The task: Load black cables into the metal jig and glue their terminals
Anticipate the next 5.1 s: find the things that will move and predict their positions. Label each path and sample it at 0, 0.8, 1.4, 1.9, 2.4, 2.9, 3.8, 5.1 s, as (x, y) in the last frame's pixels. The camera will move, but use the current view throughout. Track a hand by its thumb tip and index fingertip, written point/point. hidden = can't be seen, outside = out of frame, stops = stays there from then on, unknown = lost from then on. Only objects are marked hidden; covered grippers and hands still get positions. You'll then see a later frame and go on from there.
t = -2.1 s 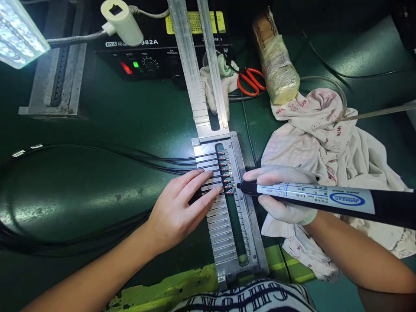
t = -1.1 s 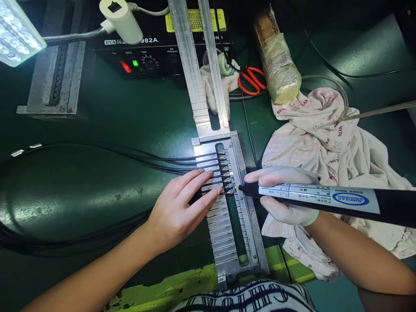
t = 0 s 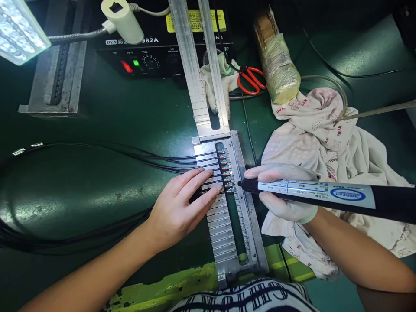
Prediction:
black glue syringe: (326, 193) (331, 193) (360, 220) (332, 226) (332, 225) (331, 223) (333, 225) (332, 219)
left hand: (209, 197)/(219, 187) (208, 197)/(218, 187) (219, 216)/(221, 201) (217, 224)/(223, 204) stops
right hand: (259, 193)/(258, 182) (260, 194)/(260, 184) (282, 210)/(286, 196) (260, 211)/(263, 198) (260, 211)/(263, 198) (259, 211)/(262, 198) (261, 212)/(264, 200) (261, 208)/(263, 195)

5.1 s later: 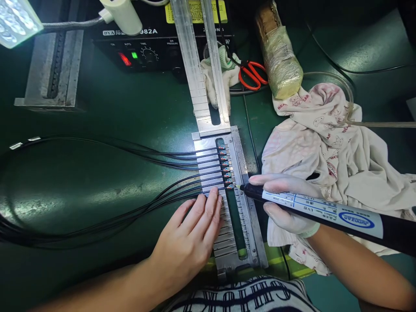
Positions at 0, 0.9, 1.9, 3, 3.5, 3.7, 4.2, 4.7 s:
black glue syringe: (333, 214) (335, 216) (333, 214) (335, 215) (336, 214) (334, 214) outside outside
tape-wrapped cardboard sleeve: (280, 51) (280, 51) (280, 51) (280, 51) (280, 51) (280, 51) (280, 51) (260, 95)
left hand: (217, 221)/(223, 201) (216, 221)/(223, 201) (217, 220)/(224, 201) (218, 220)/(224, 200) (219, 220)/(223, 200) (219, 220)/(224, 200) (253, 159)/(258, 145) (256, 138)/(273, 87)

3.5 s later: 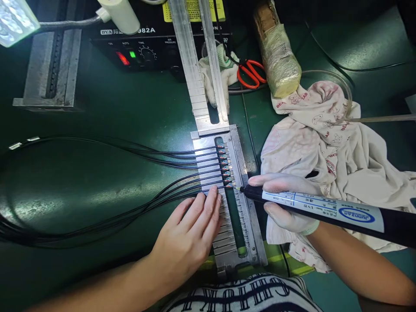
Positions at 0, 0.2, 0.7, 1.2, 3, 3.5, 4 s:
black glue syringe: (333, 211) (332, 211) outside outside hidden (365, 76) (365, 76)
tape-wrapped cardboard sleeve: (278, 49) (278, 49) (278, 49) (258, 94) hidden (369, 138) (369, 138)
left hand: (218, 218)/(223, 199) (218, 218)/(223, 199) (251, 157)/(256, 143) (253, 135)/(268, 84) outside outside outside

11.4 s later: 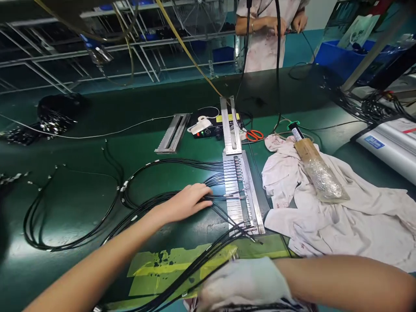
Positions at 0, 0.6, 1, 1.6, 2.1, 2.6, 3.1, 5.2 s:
bundle of black cables: (140, 215) (156, 193) (159, 194) (165, 188) (167, 187) (170, 185) (168, 188) hidden
left hand: (217, 200)/(215, 197) (208, 203)/(213, 205) (226, 210)/(227, 213) (224, 188)/(228, 187) (221, 183)/(229, 182) (221, 184)/(229, 182) (222, 200)/(229, 194) unknown
right hand: (193, 297)/(193, 306) (249, 191)/(241, 186) (253, 185)/(246, 179) (255, 181)/(248, 176) (255, 180)/(248, 176) (254, 180)/(248, 176) (255, 180)/(248, 177) outside

